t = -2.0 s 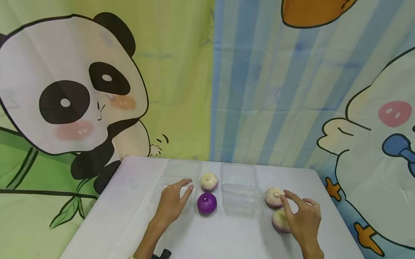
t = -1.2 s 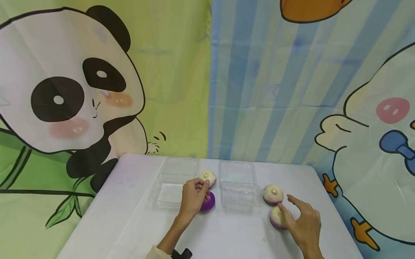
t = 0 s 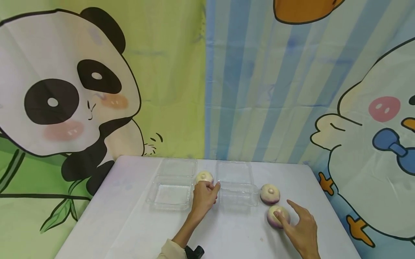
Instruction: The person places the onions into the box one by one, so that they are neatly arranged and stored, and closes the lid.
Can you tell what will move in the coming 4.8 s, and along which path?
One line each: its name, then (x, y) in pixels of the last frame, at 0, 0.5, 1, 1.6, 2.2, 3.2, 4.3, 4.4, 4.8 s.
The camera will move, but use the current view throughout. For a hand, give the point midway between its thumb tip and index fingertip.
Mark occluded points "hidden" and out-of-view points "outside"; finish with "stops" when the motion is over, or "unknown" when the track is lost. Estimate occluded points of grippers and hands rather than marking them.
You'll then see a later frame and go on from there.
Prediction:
left hand: (217, 190) (217, 194) (216, 199) (217, 204) (217, 206) stops
right hand: (281, 208) (280, 209) (280, 211) (280, 213) (278, 214) stops

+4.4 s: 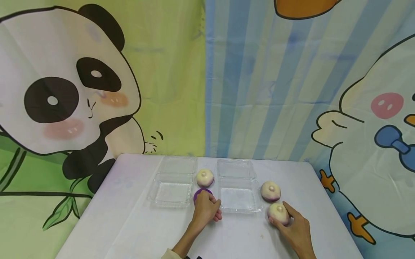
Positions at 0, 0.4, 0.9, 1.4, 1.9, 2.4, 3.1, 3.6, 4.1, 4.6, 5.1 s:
white and purple onion: (278, 214) (278, 214) (278, 214) (278, 214) (278, 214) (278, 213) (279, 211) (279, 209) (278, 207) (275, 205) (272, 204)
right hand: (277, 212) (277, 212) (277, 212) (277, 211) (276, 211) (276, 210) (278, 208) (277, 206) (276, 204) (274, 203) (270, 202)

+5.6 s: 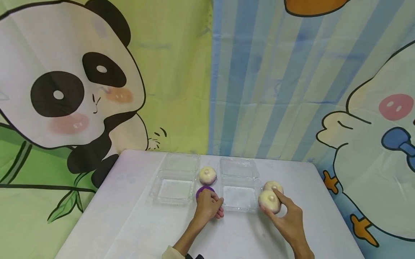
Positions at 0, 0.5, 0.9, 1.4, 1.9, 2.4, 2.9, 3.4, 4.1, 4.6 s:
white and purple onion: (269, 201) (262, 198) (257, 196) (254, 197) (250, 197) (245, 196) (241, 195) (237, 196) (232, 195) (232, 196)
right hand: (267, 199) (260, 196) (255, 194) (251, 195) (247, 195) (242, 195) (239, 194) (234, 194) (229, 194) (229, 194)

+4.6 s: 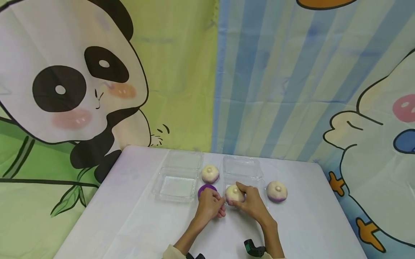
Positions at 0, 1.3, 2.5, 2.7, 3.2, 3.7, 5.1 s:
right hand: (231, 193) (233, 191) (258, 184) (263, 184) (271, 185) (275, 188) (277, 191)

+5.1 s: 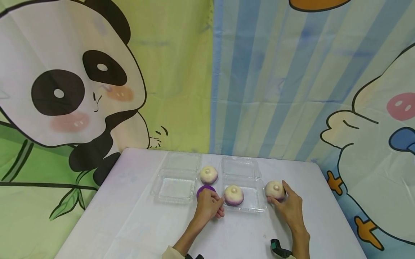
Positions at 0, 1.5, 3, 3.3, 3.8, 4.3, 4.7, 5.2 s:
white and purple onion: (275, 191) (276, 190) (267, 185) (265, 186) (261, 187) (259, 189) (257, 191) (256, 193)
right hand: (276, 191) (276, 190) (268, 185) (265, 186) (261, 188) (259, 189) (256, 191) (255, 193)

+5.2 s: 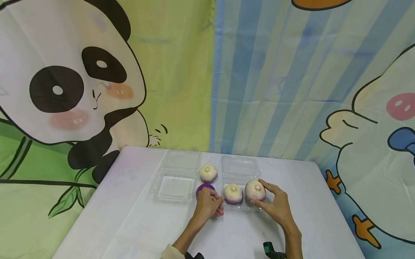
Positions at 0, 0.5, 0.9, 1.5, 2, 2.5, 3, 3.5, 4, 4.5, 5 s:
right hand: (254, 192) (252, 193) (252, 193) (251, 192) (250, 193) (249, 193) (251, 192) (251, 192) (259, 181) (266, 171) (261, 171)

